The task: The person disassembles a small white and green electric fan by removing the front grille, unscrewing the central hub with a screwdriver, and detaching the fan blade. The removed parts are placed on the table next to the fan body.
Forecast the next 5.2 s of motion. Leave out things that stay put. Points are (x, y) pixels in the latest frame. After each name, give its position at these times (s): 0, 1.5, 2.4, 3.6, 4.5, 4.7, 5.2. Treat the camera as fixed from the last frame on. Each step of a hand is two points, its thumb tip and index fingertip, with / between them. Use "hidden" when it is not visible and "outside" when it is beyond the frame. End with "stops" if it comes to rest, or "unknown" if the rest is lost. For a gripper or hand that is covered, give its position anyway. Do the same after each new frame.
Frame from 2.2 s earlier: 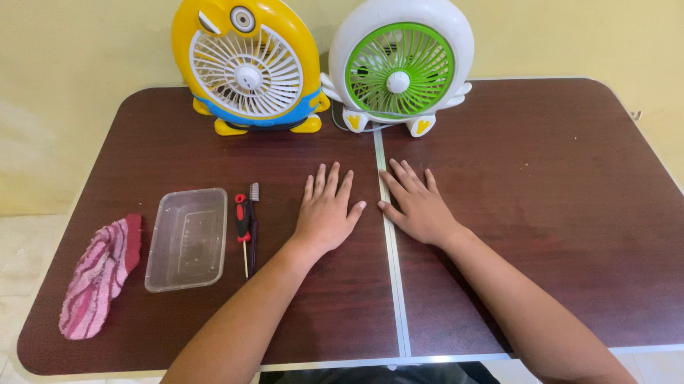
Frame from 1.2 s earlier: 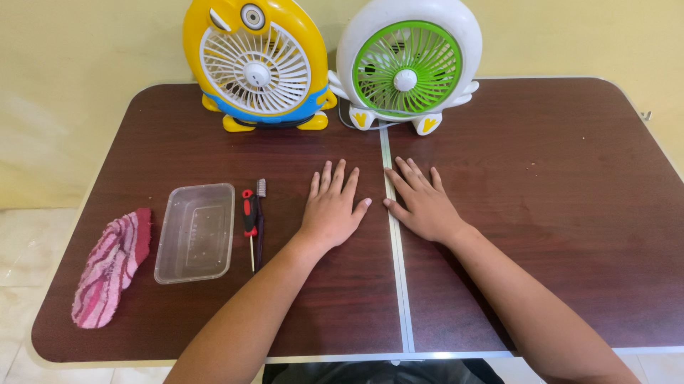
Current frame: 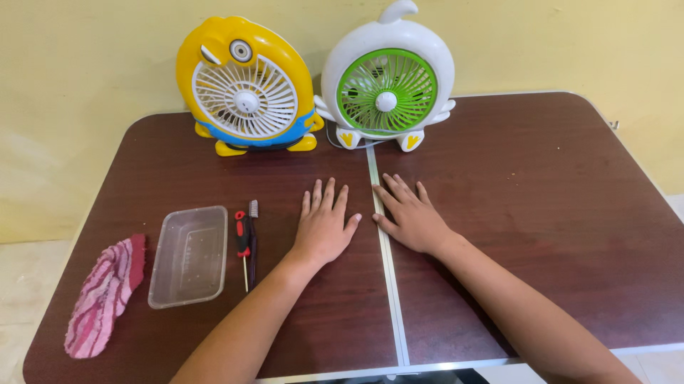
white duck-shaped fan body: (387, 85) (392, 72) (407, 79) (453, 67) (461, 72) (472, 63) (476, 72)
round green fan grille: (387, 92) (390, 84) (404, 94) (462, 65) (466, 73) (475, 62) (481, 71)
small white hub cap: (386, 101) (388, 94) (403, 105) (469, 71) (468, 82) (476, 69) (483, 75)
left hand: (358, 216)/(344, 184) (358, 106)/(329, 73) (353, 101)/(332, 64) (388, 129)/(363, 91) (363, 119)/(363, 114) (385, 151)/(391, 157) (375, 176)/(375, 178)
right hand: (375, 218)/(376, 185) (426, 106)/(453, 63) (443, 117)/(464, 87) (504, 107)/(490, 96) (508, 110)/(511, 98) (511, 106)/(515, 98) (519, 115)/(515, 104)

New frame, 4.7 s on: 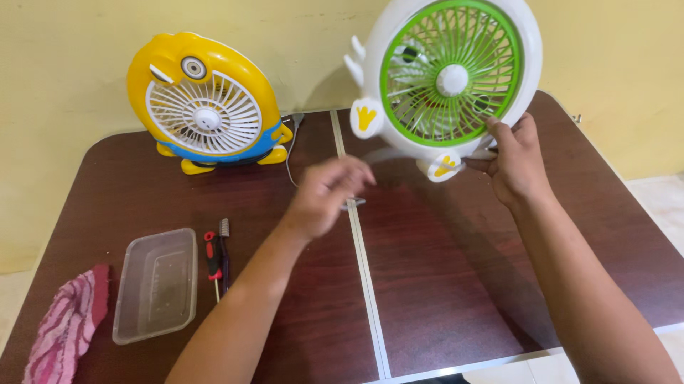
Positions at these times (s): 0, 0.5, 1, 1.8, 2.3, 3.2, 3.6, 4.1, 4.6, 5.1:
white duck-shaped fan body: (449, 75) (453, 85) (416, 162) (348, 246) (334, 250) (326, 232) stops
round green fan grille: (452, 73) (458, 82) (420, 162) (348, 236) (334, 241) (328, 227) stops
small white hub cap: (453, 80) (461, 88) (424, 163) (348, 228) (332, 233) (329, 220) stops
left hand: (358, 177)/(366, 182) (354, 194)/(355, 196) (344, 178)/(350, 166) (288, 218)/(279, 187) (286, 216)/(271, 183) (318, 202)/(319, 179) (313, 202)/(314, 182) (313, 200)/(313, 187) (313, 204)/(312, 196) (319, 209)/(321, 206)
right hand: (492, 120)/(497, 110) (501, 130)/(497, 117) (477, 190)/(471, 181) (413, 237)/(406, 233) (377, 224)/(375, 193) (327, 241)/(328, 198) (330, 241)/(328, 198) (335, 246)/(332, 195) (335, 247)/(328, 207) (335, 249)/(340, 187)

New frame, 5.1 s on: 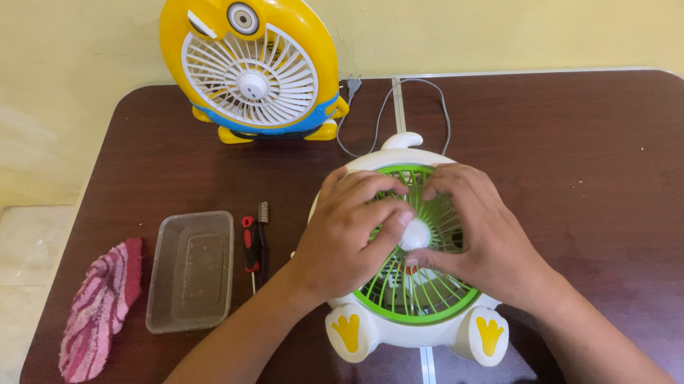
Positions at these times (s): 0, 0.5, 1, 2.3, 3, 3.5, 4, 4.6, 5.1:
round green fan grille: (413, 242) (411, 240) (411, 241) (412, 241) (411, 236) (407, 233) (408, 233) (410, 230) (405, 231)
small white hub cap: (415, 236) (411, 231) (411, 232) (413, 232) (413, 229) (408, 226) (409, 226) (411, 222) (404, 221)
left hand: (405, 219)/(404, 214) (387, 201)/(388, 220) (395, 207)/(390, 209) (406, 222)/(395, 214) (407, 219)/(394, 209) (390, 197)/(377, 202) (394, 206)/(385, 209) (396, 202)/(391, 201) (379, 185)/(384, 192)
right hand: (411, 263)/(428, 192) (433, 237)/(428, 189) (421, 252)/(427, 180) (410, 250)/(423, 164) (407, 252)/(420, 168) (416, 243)/(419, 175) (411, 245)/(418, 180) (411, 240)/(421, 166) (439, 230)/(410, 177)

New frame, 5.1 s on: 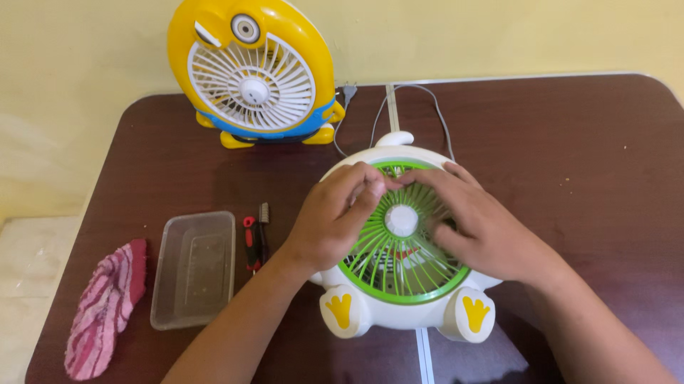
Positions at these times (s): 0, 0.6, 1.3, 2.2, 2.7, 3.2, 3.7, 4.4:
small white hub cap: (401, 221) (403, 213) (399, 218) (478, 252) (602, 346) (595, 339) (562, 290) (551, 281)
left hand: (376, 186)/(381, 193) (376, 180)/(380, 190) (399, 236)/(400, 201) (487, 281)/(491, 238) (611, 382)/(627, 348) (603, 356)/(618, 332) (555, 295)/(569, 283) (555, 331)/(560, 303)
right hand: (435, 230)/(405, 178) (422, 235)/(410, 175) (436, 216)/(417, 187) (491, 264)/(493, 233) (610, 366)/(613, 321) (600, 350)/(609, 324) (563, 302)/(571, 278) (562, 298)/(569, 277)

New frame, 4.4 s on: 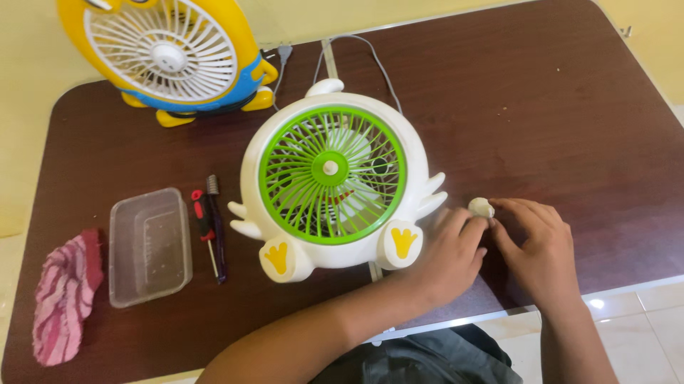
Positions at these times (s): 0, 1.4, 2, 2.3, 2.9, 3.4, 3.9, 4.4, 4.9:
white duck-shaped fan body: (335, 181) (335, 181) (336, 192) (339, 193) (333, 193) (333, 197) (334, 195) (335, 198) (335, 187)
round green fan grille: (332, 175) (333, 188) (336, 187) (340, 188) (334, 190) (335, 193) (338, 189) (339, 187) (338, 182)
left hand: (486, 253)/(487, 225) (274, 204)/(260, 181) (275, 206)/(267, 193) (276, 204)/(267, 191) (273, 204)/(265, 186) (273, 206)/(265, 189) (279, 204)/(263, 188) (274, 202)/(258, 183) (273, 197)/(256, 176)
right hand: (491, 221)/(496, 201) (387, 195)/(378, 160) (393, 188)/(399, 167) (403, 192)/(405, 163) (387, 194)/(385, 164) (388, 199)/(383, 168) (387, 201)/(364, 159) (390, 201)/(371, 165) (397, 189)/(375, 154)

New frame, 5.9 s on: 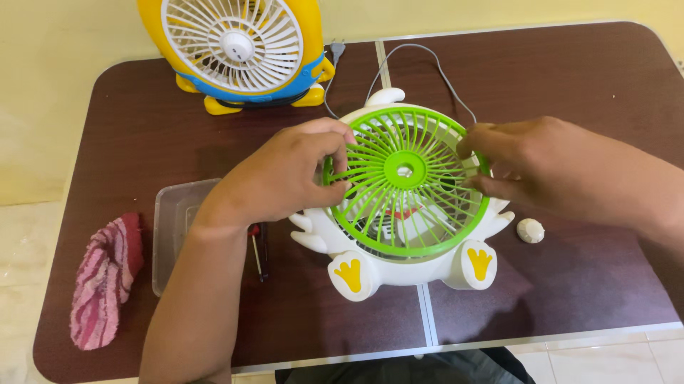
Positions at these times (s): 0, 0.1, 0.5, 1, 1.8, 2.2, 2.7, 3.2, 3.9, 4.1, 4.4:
round green fan grille: (406, 179) (405, 177) (429, 176) (488, 186) (575, 259) (591, 280) (535, 220) (534, 203) (503, 208) (506, 210) (510, 213)
small white hub cap: (530, 230) (530, 230) (530, 230) (530, 230) (530, 230) (530, 230) (530, 230) (530, 230) (578, 221) (575, 221) (550, 219)
left hand: (342, 193)/(333, 171) (342, 191)/(334, 171) (367, 190)/(357, 172) (425, 195)/(418, 175) (526, 265)/(521, 241) (544, 284)/(539, 269) (506, 234)/(503, 224) (491, 220)/(485, 209) (465, 220)/(460, 210) (466, 224)/(460, 217) (469, 226)/(464, 216)
right hand: (466, 186)/(462, 151) (465, 185)/(460, 148) (491, 189)/(489, 146) (547, 204)/(553, 151) (634, 294)/(637, 250) (642, 302)/(649, 251) (587, 225)/(585, 200) (536, 242)/(557, 198) (560, 234)/(570, 211) (558, 233)/(570, 209) (536, 233)/(548, 207)

